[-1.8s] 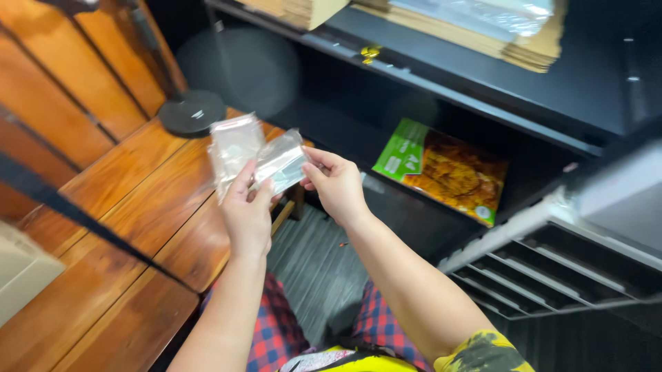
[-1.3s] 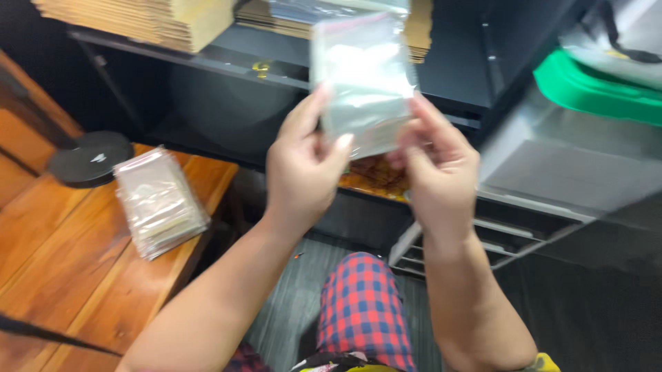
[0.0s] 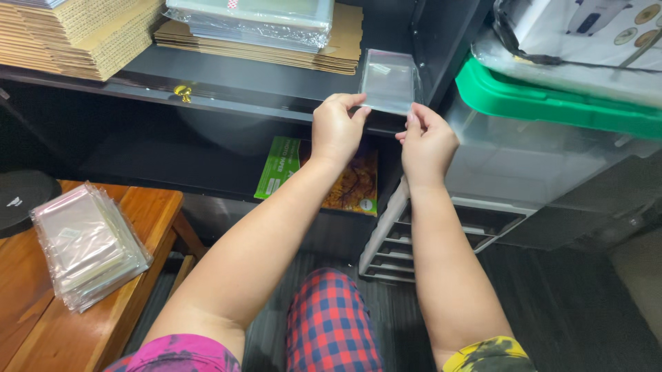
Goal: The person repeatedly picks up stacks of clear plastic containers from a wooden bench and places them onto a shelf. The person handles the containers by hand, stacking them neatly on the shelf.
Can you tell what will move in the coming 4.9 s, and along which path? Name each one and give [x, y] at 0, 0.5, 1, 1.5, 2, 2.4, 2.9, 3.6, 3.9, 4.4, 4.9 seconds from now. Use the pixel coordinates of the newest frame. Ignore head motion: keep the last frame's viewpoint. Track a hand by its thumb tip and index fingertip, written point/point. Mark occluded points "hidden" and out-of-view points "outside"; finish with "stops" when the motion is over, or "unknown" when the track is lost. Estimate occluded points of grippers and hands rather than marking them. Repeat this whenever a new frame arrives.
left hand: [365, 109]/[364, 94] [365, 107]/[367, 99] [364, 106]/[368, 100] [327, 152]/[326, 141] [136, 258]/[132, 253] [59, 296]/[39, 294] [59, 292]/[43, 286] [48, 294]/[38, 289] [44, 292]/[23, 288] [50, 286]/[44, 285] [57, 280]/[47, 290]
right hand: [413, 115]/[414, 105] [416, 111]/[414, 105] [415, 115]/[416, 105] [359, 132]/[356, 124] [231, 197]/[227, 193] [151, 247]/[148, 243] [180, 63]/[178, 57] [173, 53]/[185, 50] [93, 118]/[96, 123] [111, 256]/[116, 246] [105, 250]/[115, 251]

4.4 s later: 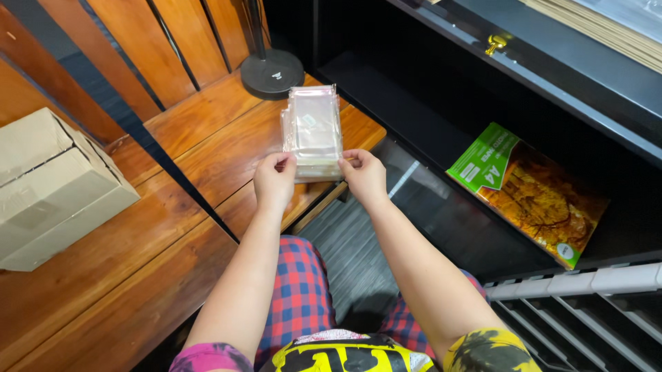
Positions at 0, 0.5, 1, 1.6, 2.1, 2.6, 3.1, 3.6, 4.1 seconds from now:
pack of clear plastic sleeves with pink strip: [314, 124] [315, 125] [314, 131] [317, 145] [315, 146] [317, 135] [405, 73] outside outside
left hand: [295, 159]/[290, 156] [302, 158]/[292, 161] [299, 165]/[293, 167] [303, 181]/[285, 159] [309, 175]/[295, 159] [311, 177]/[296, 155] [392, 148]/[381, 110] outside outside
right hand: [341, 161]/[344, 155] [340, 155]/[343, 159] [341, 159]/[343, 166] [341, 175]/[344, 166] [339, 176]/[346, 165] [343, 173]/[349, 157] [442, 146]/[454, 119] outside outside

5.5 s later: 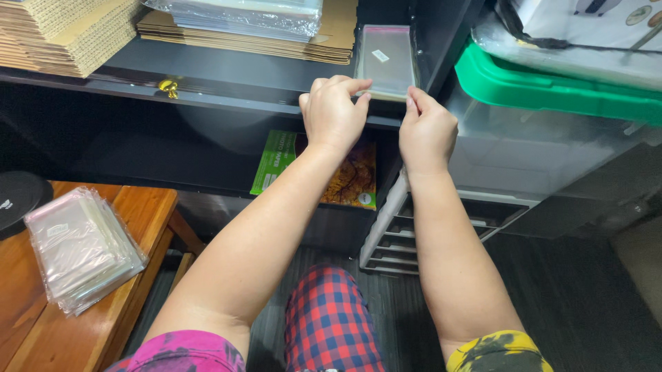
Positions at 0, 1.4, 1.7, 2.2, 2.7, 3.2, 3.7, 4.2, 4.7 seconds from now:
pack of clear plastic sleeves with pink strip: [74, 240] [74, 240] [74, 240] [74, 240] [72, 234] [72, 234] [68, 239] [61, 254] [71, 257]
left hand: [366, 95]/[370, 85] [36, 304]/[26, 300] [35, 300]/[22, 290] [54, 288]/[32, 280] [59, 287]/[35, 282] [48, 283]/[41, 285] [39, 295]/[41, 292] [35, 310]/[18, 306] [53, 304]/[29, 302]
right hand: [412, 100]/[411, 87] [158, 237]/[153, 233] [100, 270]/[87, 253] [98, 272]/[87, 257] [96, 268]/[86, 262] [99, 268]/[90, 264] [97, 272]/[91, 268] [86, 275]/[98, 262] [92, 279]/[112, 262]

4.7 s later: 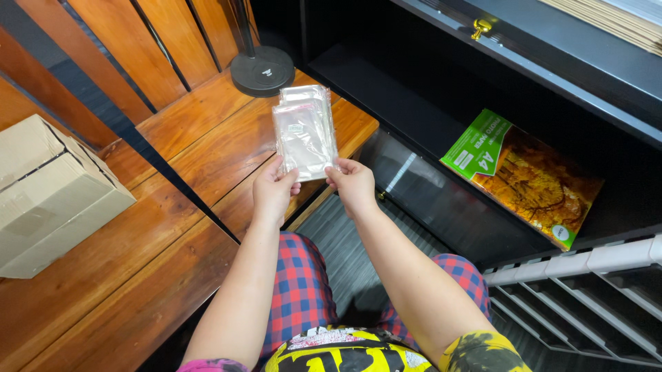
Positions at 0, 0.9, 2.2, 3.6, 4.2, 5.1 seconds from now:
pack of clear plastic sleeves with pink strip: [303, 141] [304, 140] outside outside stops
left hand: [296, 170]/[278, 159] [296, 173]/[280, 153] outside outside outside [432, 254]/[430, 250]
right hand: [326, 168]/[336, 161] [331, 167]/[334, 157] outside outside outside [347, 310]/[335, 267]

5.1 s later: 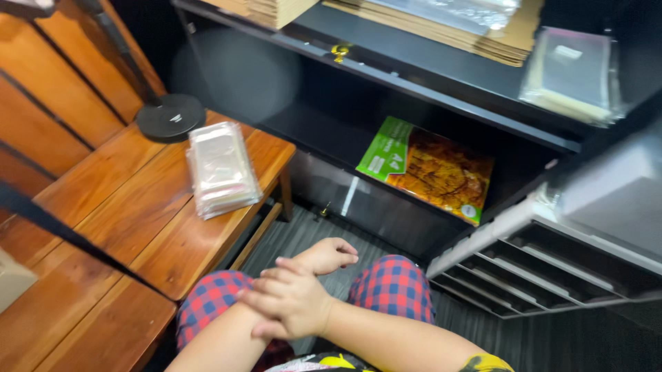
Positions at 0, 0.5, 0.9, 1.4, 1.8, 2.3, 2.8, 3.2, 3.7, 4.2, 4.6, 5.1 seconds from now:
pack of clear plastic sleeves with pink strip: [220, 163] [220, 163] [220, 163] [220, 163] [220, 163] [220, 163] [221, 160] [218, 163] [209, 168] [210, 166] [209, 168] [201, 162]
left hand: [357, 259]/[356, 256] [330, 262]/[325, 260] [286, 242]/[297, 249] [231, 212]/[236, 210] [189, 197]/[188, 192] [204, 195]/[201, 188] [203, 191]/[202, 186] [198, 194]/[197, 189] [192, 199]/[186, 196] [193, 197]/[187, 193] [189, 195]/[181, 189] [186, 195]/[173, 186]
right hand: [255, 335]/[240, 295] [311, 229]/[317, 242] [315, 235]/[316, 259] [282, 218]/[281, 215] [245, 194]/[244, 179] [236, 195]/[236, 178] [236, 194]/[233, 183] [238, 197]/[234, 191] [233, 193]/[232, 191] [226, 186]/[236, 178] [228, 189]/[234, 180] [225, 187]/[229, 173]

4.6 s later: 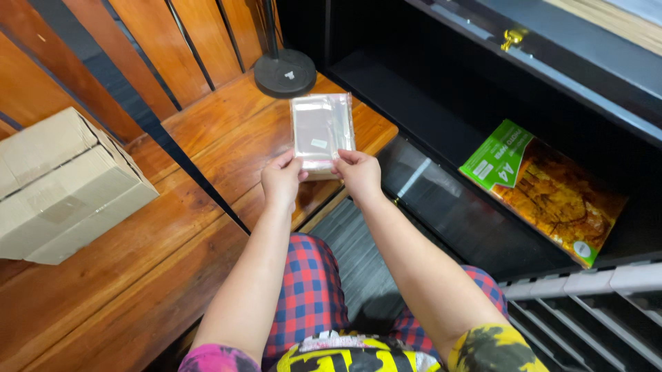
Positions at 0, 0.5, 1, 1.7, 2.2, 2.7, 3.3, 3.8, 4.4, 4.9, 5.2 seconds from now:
pack of clear plastic sleeves with pink strip: [314, 133] [313, 126] [397, 69] outside outside outside outside outside outside outside outside
left hand: [301, 157]/[292, 149] [303, 157]/[291, 145] [377, 142]/[362, 116] outside outside outside outside outside outside outside outside
right hand: [336, 160]/[341, 152] [338, 158]/[344, 145] [426, 143]/[438, 118] outside outside outside outside outside outside outside outside

